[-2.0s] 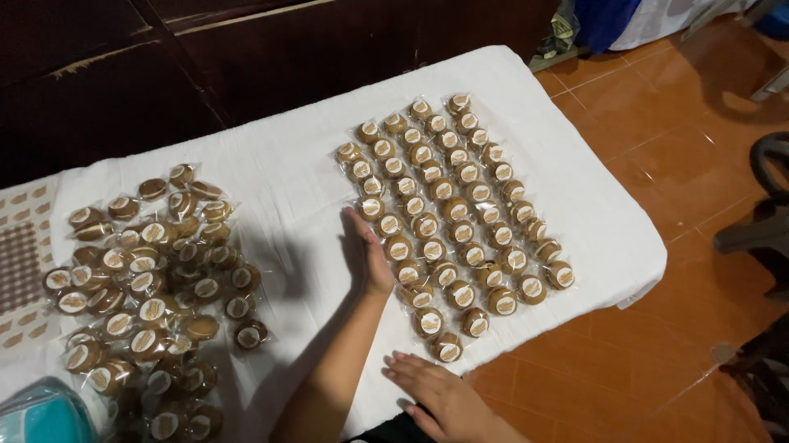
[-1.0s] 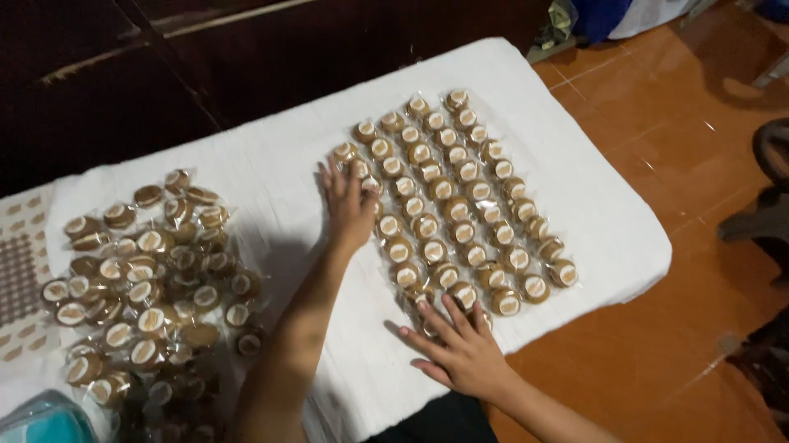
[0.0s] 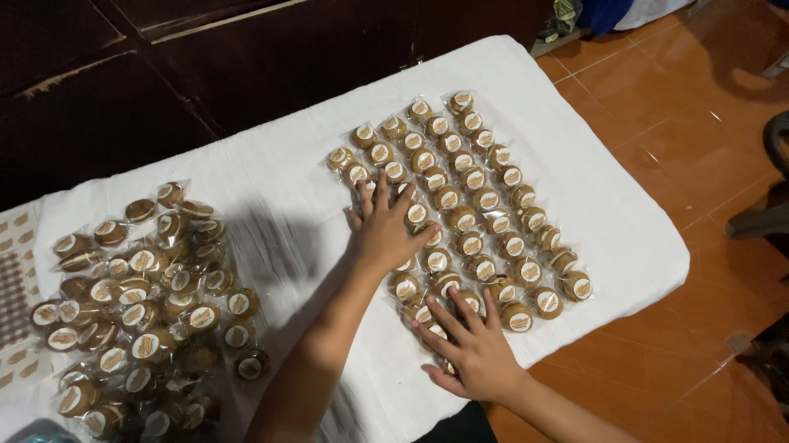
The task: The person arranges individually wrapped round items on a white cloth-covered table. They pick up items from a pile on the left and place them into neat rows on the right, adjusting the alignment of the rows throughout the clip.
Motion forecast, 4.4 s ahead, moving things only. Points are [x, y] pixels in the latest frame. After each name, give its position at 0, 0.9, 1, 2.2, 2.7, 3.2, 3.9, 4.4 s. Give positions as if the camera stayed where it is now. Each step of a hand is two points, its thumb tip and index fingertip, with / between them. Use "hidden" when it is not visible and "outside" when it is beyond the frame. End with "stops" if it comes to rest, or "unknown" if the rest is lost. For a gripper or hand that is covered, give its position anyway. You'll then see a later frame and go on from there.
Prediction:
left hand: [439, 227]/[412, 182] [428, 207]/[396, 156] [406, 182]/[363, 139] [380, 146]/[367, 122] [379, 148]/[368, 122] [383, 145]/[368, 123] [488, 424]/[513, 370] [541, 418]/[544, 349]
right hand: [422, 367]/[413, 324] [407, 344]/[401, 300] [404, 357]/[404, 300] [494, 322]/[521, 259] [485, 311]/[508, 250] [478, 312]/[506, 247] [548, 290]/[600, 253] [489, 317]/[518, 244]

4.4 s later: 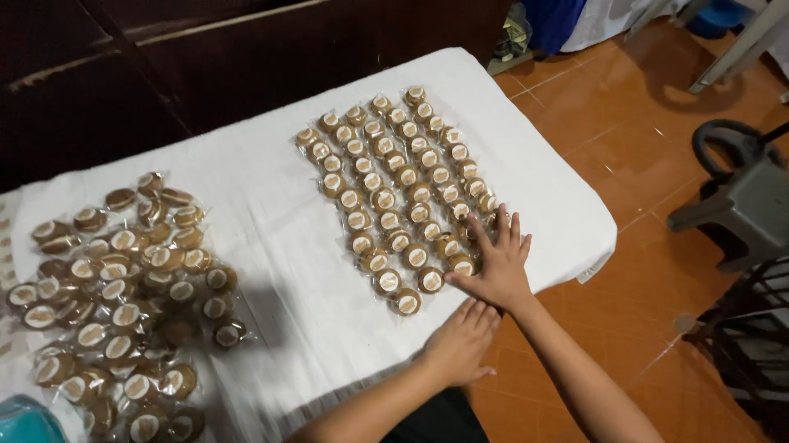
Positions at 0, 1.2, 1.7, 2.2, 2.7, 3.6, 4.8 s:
left hand: [497, 373]/[498, 312] [379, 288]/[328, 254] [328, 243]/[314, 220] [339, 237]/[320, 211] [299, 193]/[287, 176] [280, 153]/[281, 139] [371, 284]/[335, 255]
right hand: [445, 278]/[468, 214] [534, 146]/[504, 138] [480, 89]/[449, 94] [465, 92]/[432, 97] [462, 67]/[428, 76] [453, 61]/[421, 67] [530, 182]/[504, 169]

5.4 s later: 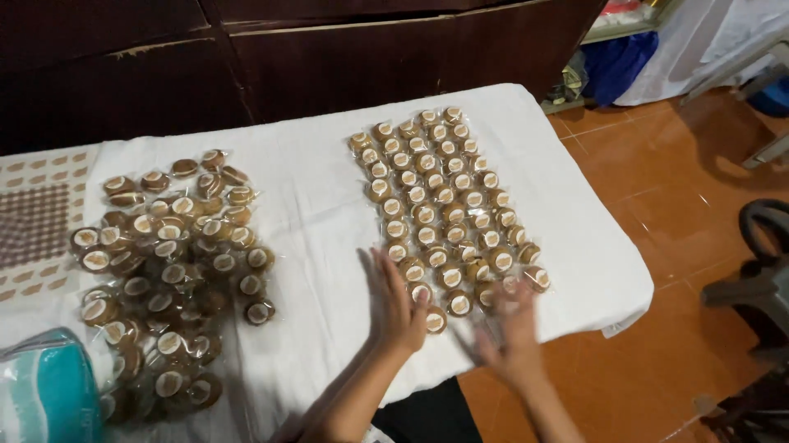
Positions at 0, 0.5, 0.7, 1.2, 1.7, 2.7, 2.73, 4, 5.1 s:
wrapped round cookie: [259, 313] [259, 313] [259, 313] [259, 313] [262, 312] [327, 212] [326, 207] [347, 138] [335, 147]
wrapped round cookie: [251, 284] [251, 284] [251, 284] [251, 284] [251, 284] [260, 276] [260, 273] [346, 164] [342, 163]
wrapped round cookie: [259, 258] [259, 258] [259, 258] [259, 258] [259, 258] [259, 258] [259, 258] hidden [296, 221]
left hand: [423, 291]/[382, 255] [389, 266]/[381, 246] [397, 273]/[389, 256] [212, 360]/[171, 333] [228, 310]/[215, 285] [277, 283]/[251, 255] [277, 281]/[251, 252] [359, 183]/[338, 145] [223, 251]/[227, 254]
right hand: [475, 327]/[502, 281] [420, 337]/[399, 317] [427, 330]/[400, 317] [365, 364]/[353, 332] [268, 328]/[263, 303] [323, 233]/[320, 205] [322, 228]/[319, 199] [346, 147]/[333, 141] [301, 238]/[308, 222]

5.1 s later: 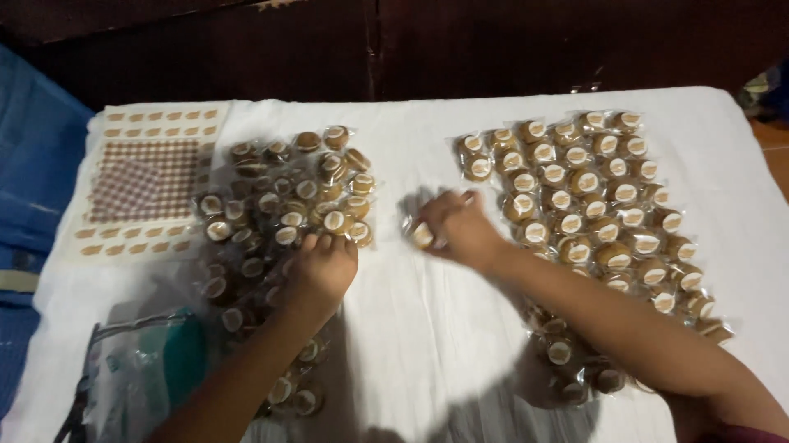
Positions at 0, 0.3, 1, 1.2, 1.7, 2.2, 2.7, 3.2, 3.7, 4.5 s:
wrapped round cookie: [422, 233] [480, 187] stops
wrapped round cookie: [330, 244] [347, 239] [491, 210] stops
wrapped round cookie: [359, 233] [359, 233] [359, 233] [359, 233] [359, 233] [370, 238] [487, 229] [494, 224] [494, 227] [495, 233]
wrapped round cookie: [334, 221] [334, 221] [334, 221] [334, 221] [338, 225] [343, 228] [434, 245] [491, 242] [512, 245] hidden
wrapped round cookie: [356, 207] [356, 207] [356, 207] [356, 207] [356, 207] [356, 207] [356, 207] [356, 207] [356, 207] [369, 220]
left hand: [339, 252]/[344, 256] [353, 246]/[359, 255] [492, 229]/[496, 189] [492, 224]/[497, 188] [357, 230]/[358, 182] [338, 239]/[350, 218] [438, 257]/[450, 244] [471, 254]/[483, 255] [505, 256]/[516, 256] [380, 233]/[352, 194]
right hand: [425, 253]/[434, 235] [482, 209]/[483, 174] [534, 171]/[547, 137] [550, 168]/[565, 143] [420, 239]/[424, 203] [373, 261]/[378, 223] [493, 252]/[489, 216] [504, 249]/[499, 215] [548, 242]/[547, 199] [366, 200]/[375, 166]

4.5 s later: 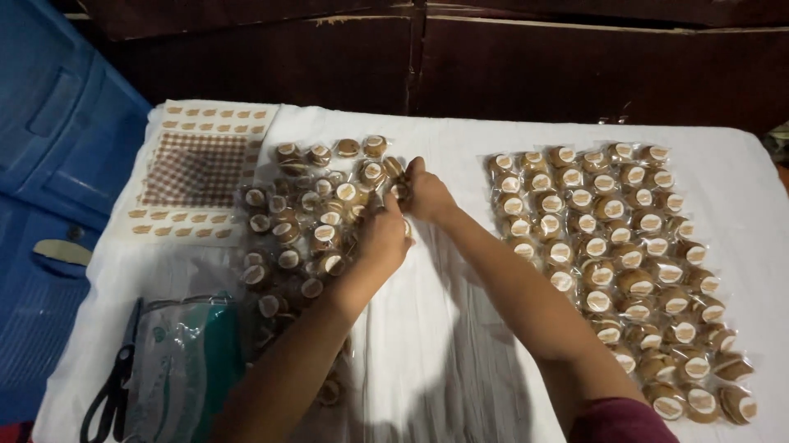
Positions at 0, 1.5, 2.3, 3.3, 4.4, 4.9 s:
wrapped round cookie: [401, 191] [526, 307] stops
wrapped round cookie: [402, 228] [535, 339] stops
wrapped round cookie: hidden [359, 299] [359, 299] [578, 297] [539, 368] [537, 370]
wrapped round cookie: hidden hidden [341, 268] [352, 298] [541, 398] [546, 403]
left hand: [410, 241]/[387, 201] [535, 358]/[540, 317] [541, 362]/[522, 310] [364, 315]/[350, 289] [520, 379]/[541, 354] [557, 392]/[531, 326]
right hand: [397, 209]/[410, 177] [533, 283]/[526, 265] [471, 278]/[461, 247] [568, 331]/[588, 278] [535, 421]/[546, 388] [541, 422]/[547, 392]

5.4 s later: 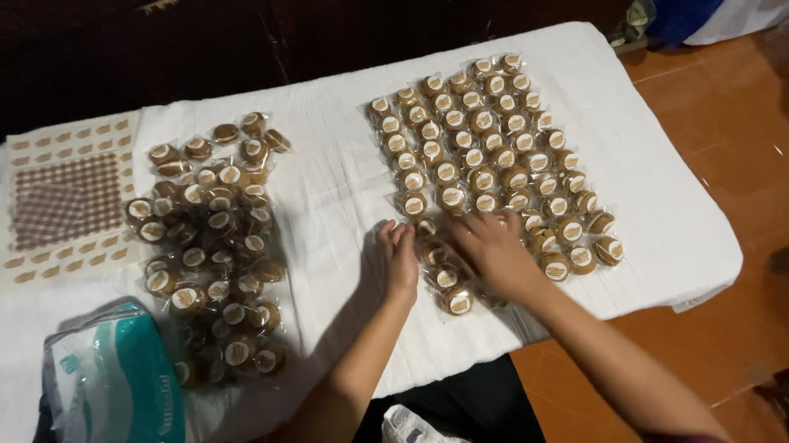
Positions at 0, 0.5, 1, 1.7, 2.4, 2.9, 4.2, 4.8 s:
wrapped round cookie: [269, 269] [269, 269] [269, 269] [270, 267] [357, 246] [386, 101] hidden hidden
wrapped round cookie: hidden hidden [240, 284] [237, 286] [274, 263] [355, 114] hidden [335, 106]
wrapped round cookie: [277, 140] [277, 140] [277, 140] [277, 140] [277, 140] [277, 140] [284, 127] [360, 125]
wrapped round cookie: [253, 150] [253, 150] [253, 150] [253, 150] [253, 150] [253, 150] [252, 141] [291, 124]
left hand: [410, 228]/[393, 221] [417, 233]/[396, 223] [415, 251]/[377, 230] [229, 318]/[230, 290] [286, 270]/[268, 249] [356, 132]/[353, 107] [261, 159]/[247, 129] [309, 113]/[291, 114]
right hand: [447, 258]/[440, 229] [406, 205]/[400, 200] [399, 203]/[389, 184] [278, 279]/[253, 259] [359, 254]/[346, 230] [388, 119]/[383, 94] [284, 136]/[279, 113] [368, 132]/[350, 111]

